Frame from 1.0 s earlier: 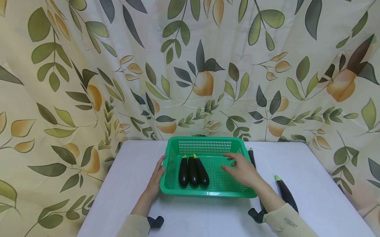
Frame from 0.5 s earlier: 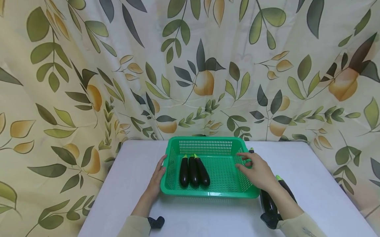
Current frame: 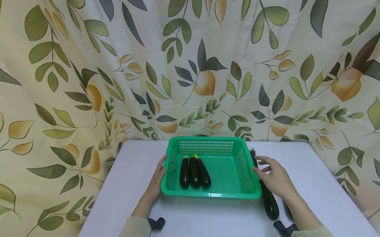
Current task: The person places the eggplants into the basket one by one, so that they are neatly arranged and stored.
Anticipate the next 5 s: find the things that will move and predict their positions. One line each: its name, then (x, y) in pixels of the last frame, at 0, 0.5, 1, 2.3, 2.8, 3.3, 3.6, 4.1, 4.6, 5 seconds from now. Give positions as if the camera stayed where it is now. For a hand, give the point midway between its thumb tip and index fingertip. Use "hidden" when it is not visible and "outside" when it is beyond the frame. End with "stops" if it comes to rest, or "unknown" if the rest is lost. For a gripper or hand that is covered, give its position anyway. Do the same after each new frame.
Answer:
dark purple eggplant: (270, 201) (270, 201) (270, 201) (267, 200) (267, 199) (270, 196) (271, 193) (270, 185) (268, 177) (262, 172)
right hand: (260, 162) (269, 171) (269, 179) (269, 188) (270, 188) (273, 185) (274, 182) (273, 174) (272, 168) (266, 163)

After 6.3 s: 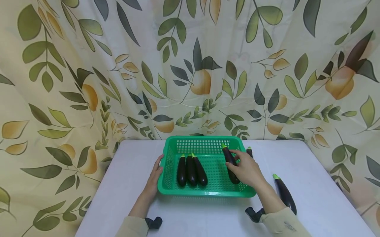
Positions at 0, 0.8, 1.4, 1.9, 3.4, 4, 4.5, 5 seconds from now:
dark purple eggplant: (231, 165) (221, 164) (216, 164) (213, 172) stops
right hand: (235, 156) (225, 155) (219, 156) (217, 156) (230, 151) (245, 150) (258, 149) (260, 154)

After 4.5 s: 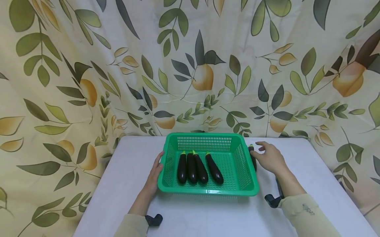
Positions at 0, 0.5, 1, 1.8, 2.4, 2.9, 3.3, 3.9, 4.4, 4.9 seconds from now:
dark purple eggplant: (253, 158) (253, 158) (253, 157) (253, 157) (255, 158) (257, 156) (258, 154) (256, 152) (250, 151) (244, 151)
right hand: (260, 147) (262, 153) (259, 155) (258, 155) (262, 153) (263, 150) (263, 147) (263, 145) (256, 144) (249, 145)

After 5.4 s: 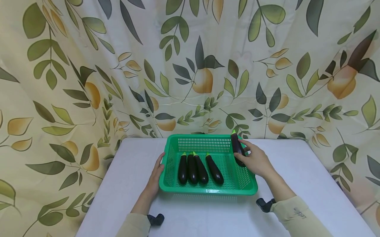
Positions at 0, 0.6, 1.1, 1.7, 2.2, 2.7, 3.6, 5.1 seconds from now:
dark purple eggplant: (238, 149) (231, 152) (226, 156) (224, 159) (223, 160) (221, 163) (225, 166) (225, 166)
right hand: (243, 146) (236, 149) (230, 153) (228, 157) (227, 158) (226, 161) (229, 160) (275, 164)

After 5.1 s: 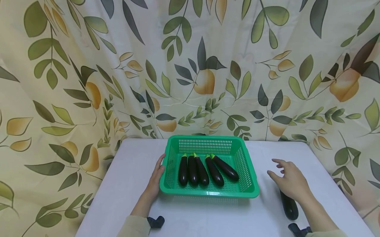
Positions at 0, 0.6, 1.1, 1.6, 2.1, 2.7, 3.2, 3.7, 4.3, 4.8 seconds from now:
dark purple eggplant: (288, 202) (288, 202) (288, 202) (286, 198) (286, 197) (285, 194) (282, 190) (277, 182) (272, 175) (263, 170)
right hand: (277, 167) (287, 175) (288, 183) (287, 187) (289, 190) (288, 186) (285, 180) (280, 172) (273, 166) (264, 161)

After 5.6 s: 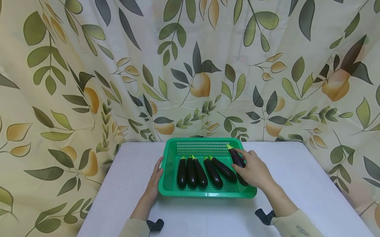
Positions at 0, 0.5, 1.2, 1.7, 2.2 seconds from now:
dark purple eggplant: (239, 165) (223, 167) (217, 169) (216, 170) (212, 169)
right hand: (240, 157) (224, 158) (215, 159) (215, 159) (213, 164)

